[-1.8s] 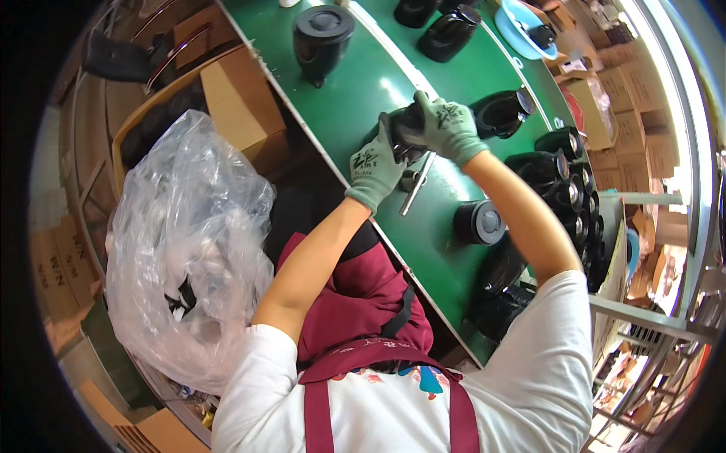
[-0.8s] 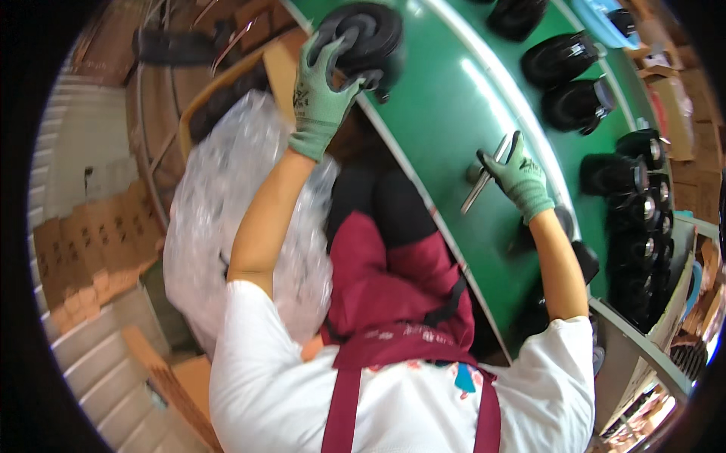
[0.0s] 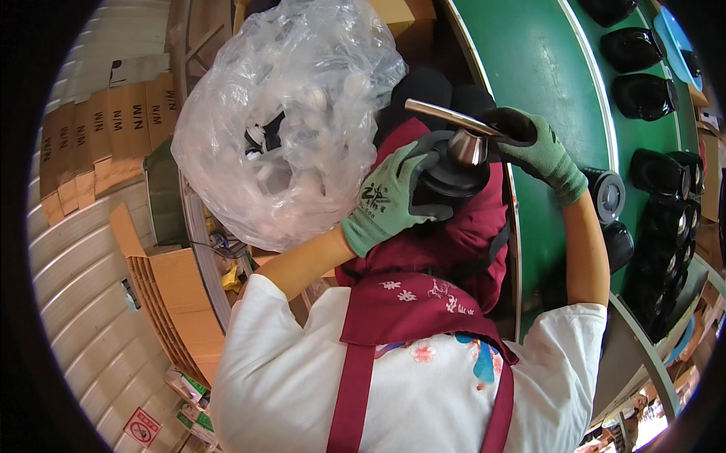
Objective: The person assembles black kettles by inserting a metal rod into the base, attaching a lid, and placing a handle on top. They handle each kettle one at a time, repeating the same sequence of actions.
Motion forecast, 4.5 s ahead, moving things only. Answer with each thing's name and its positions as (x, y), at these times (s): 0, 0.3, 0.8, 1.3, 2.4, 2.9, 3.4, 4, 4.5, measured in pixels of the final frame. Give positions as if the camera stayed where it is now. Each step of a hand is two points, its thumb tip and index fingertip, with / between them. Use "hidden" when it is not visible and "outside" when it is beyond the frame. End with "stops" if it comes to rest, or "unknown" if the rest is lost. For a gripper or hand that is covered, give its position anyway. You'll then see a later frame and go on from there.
black kettle without lid: (450, 181) (457, 173) stops
metal T-handle wrench: (465, 131) (449, 140) (456, 139) (482, 184) (456, 121) (455, 132) (445, 133) (465, 142) (569, 118)
left hand: (444, 208)/(433, 154) (446, 112)/(445, 101) (439, 128)/(442, 119) (526, 146)/(548, 130) (417, 119)/(427, 104) (447, 140)/(437, 119) (427, 149)/(424, 129) (440, 134)/(471, 115) (431, 208)/(449, 155)
right hand: (494, 143)/(483, 118) (467, 152)/(465, 119) (491, 123)/(484, 100) (349, 225)/(360, 192) (473, 89)/(479, 83) (461, 102)/(468, 98) (456, 112)/(461, 107) (486, 154)/(498, 149) (547, 138)/(577, 138)

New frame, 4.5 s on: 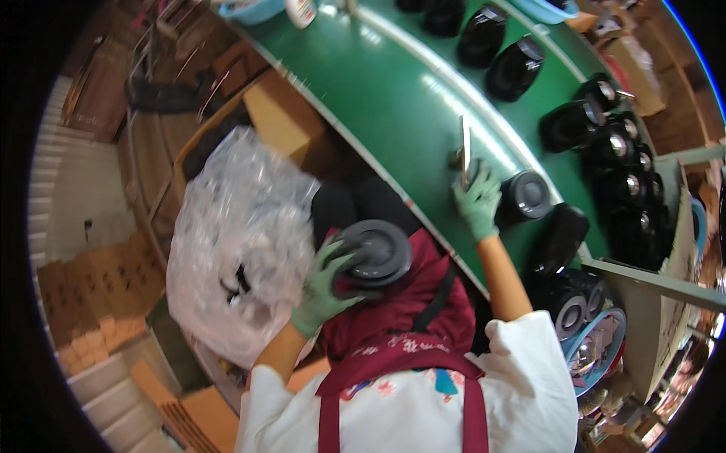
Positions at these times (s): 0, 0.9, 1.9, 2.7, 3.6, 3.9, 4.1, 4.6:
black kettle without lid: (369, 260) (542, 107) (539, 100) stops
glossy black kettle body: (571, 125) (571, 125) (630, 167) (397, 264) (376, 280) (391, 289) (391, 276) (392, 274)
round black base cap: (530, 195) (530, 195) (530, 195) (532, 193) (452, 263) (455, 257) (454, 248) (451, 258)
left hand: (371, 294)/(362, 252) (395, 199)/(400, 199) (429, 223)/(437, 208) (386, 265)/(395, 233) (336, 259)/(361, 245) (385, 299)/(399, 256) (346, 269)/(344, 244) (354, 266)/(350, 242)
right hand: (457, 180)/(483, 163) (537, 111)/(546, 116) (622, 218)/(638, 208) (510, 204)/(542, 167) (448, 321)/(454, 238) (467, 296)/(462, 220) (458, 246)/(441, 213) (463, 240)/(440, 216)

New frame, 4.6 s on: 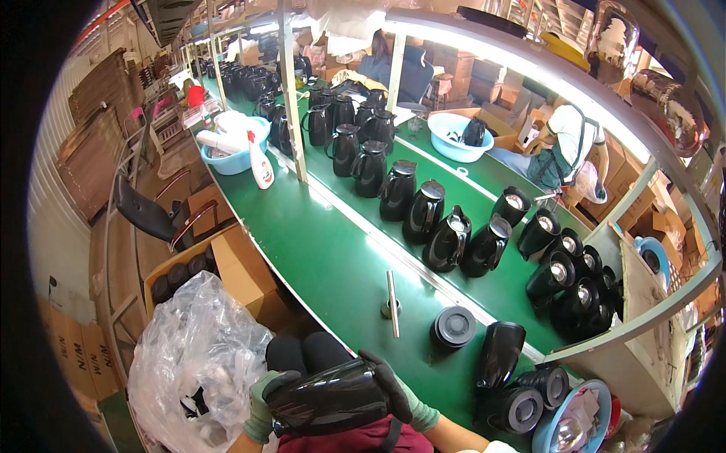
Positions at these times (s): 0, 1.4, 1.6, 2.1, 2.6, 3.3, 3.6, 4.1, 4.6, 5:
glossy black kettle body: (326, 399) (300, 354) (296, 364) (310, 385) (324, 399) (317, 393) (323, 404) (325, 401) (334, 407) (327, 406)
round black base cap: (380, 386) (350, 336) (355, 346) (373, 367) (390, 378) (386, 369) (382, 385) (403, 374) (409, 378) (398, 375)
left hand: (295, 395)/(291, 376) (288, 354)/(304, 345) (286, 359)/(303, 353) unknown
right hand: (377, 365)/(362, 352) (356, 348)/(356, 307) (360, 359)/(358, 317) (385, 378)/(366, 334) (389, 369)/(368, 349) (369, 389)/(373, 338) (379, 435)/(371, 350) (394, 381)/(378, 348) (417, 377)/(395, 341) (388, 394)/(378, 347)

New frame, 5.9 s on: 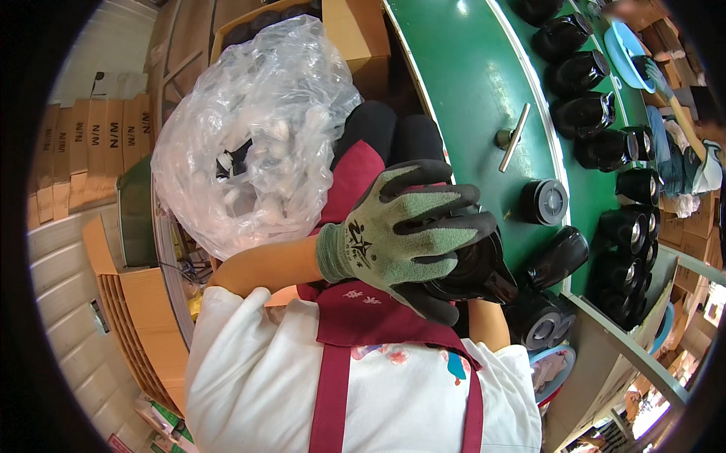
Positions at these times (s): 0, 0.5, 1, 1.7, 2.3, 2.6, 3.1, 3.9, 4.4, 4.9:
glossy black kettle body: (465, 260) (467, 254) (451, 232) (511, 232) (523, 233) (522, 204) (520, 189) (569, 219) (561, 217) (574, 227)
left hand: (448, 314)/(446, 255) (447, 302)/(453, 259) (445, 265)/(471, 177) (494, 279)/(485, 231) (488, 274)/(496, 249) (517, 263)/(512, 167) (464, 177)/(462, 125) (513, 228)/(512, 167) (507, 218)/(505, 161) (518, 221)/(514, 139)
right hand: (452, 225)/(435, 210) (441, 230)/(430, 210) (481, 234)/(487, 209) (544, 232)/(522, 194) (514, 234)/(501, 203) (511, 238)/(520, 211) (581, 265)/(615, 241) (631, 246)/(624, 201) (604, 237)/(575, 210) (603, 238)/(593, 204)

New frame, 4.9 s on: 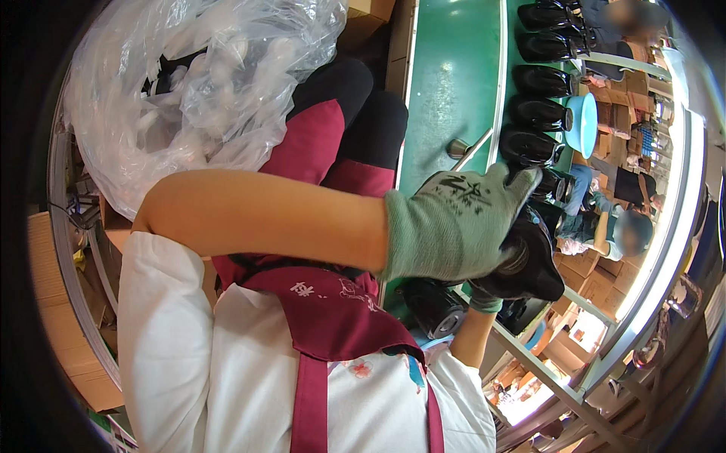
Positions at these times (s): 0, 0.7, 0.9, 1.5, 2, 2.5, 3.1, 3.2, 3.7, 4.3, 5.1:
glossy black kettle body: (520, 255) (517, 257) (512, 250) (471, 209) (459, 199) (467, 243) (436, 219) (447, 235) (447, 247) (388, 302) (427, 244)
left hand: (510, 253)/(529, 186) (482, 302)/(511, 274) (493, 295)/(533, 241) (468, 159)/(480, 141) (460, 169)/(470, 146) (475, 250)/(523, 208) (426, 210)/(472, 169) (442, 228)/(488, 190) (467, 255)/(478, 207) (390, 327)/(421, 329) (432, 304)/(450, 251)
right hand: (528, 264)/(521, 231) (515, 267)/(501, 224) (524, 272)/(514, 227) (497, 233)/(493, 205) (483, 220)/(472, 188) (414, 218)/(430, 189) (447, 225)/(435, 195) (442, 224)/(437, 198) (386, 231)/(402, 197) (367, 257)/(356, 210) (410, 237)/(413, 197)

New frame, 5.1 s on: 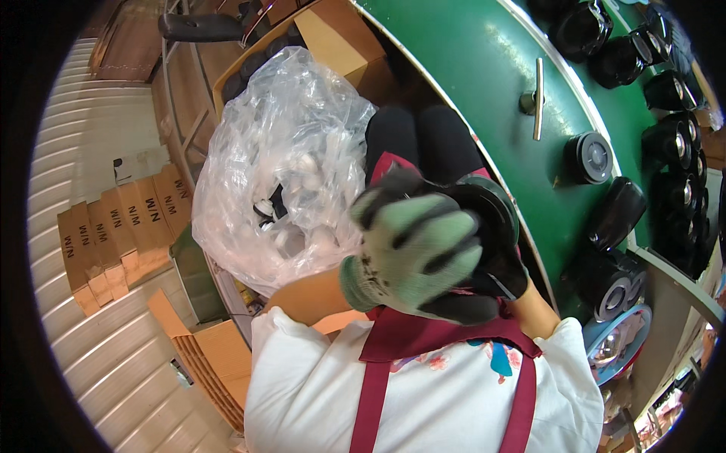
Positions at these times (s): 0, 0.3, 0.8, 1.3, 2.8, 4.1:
glossy black kettle body: (476, 238) (464, 187) (420, 195) stops
metal T-handle wrench: (535, 100) (535, 100) (499, 83) (424, 158) (402, 184) (448, 155)
round black base cap: hidden (501, 159) (422, 184) stops
left hand: (484, 302)/(463, 244) (452, 251)/(415, 156) (431, 230)/(399, 163) (416, 166)/(398, 153) (397, 160)/(388, 154) (438, 152)/(430, 117)
right hand: (488, 231)/(479, 189) (502, 162)/(497, 123) (512, 114)/(509, 95) (453, 153)/(427, 137) (385, 147)/(377, 134) (477, 147)/(480, 139)

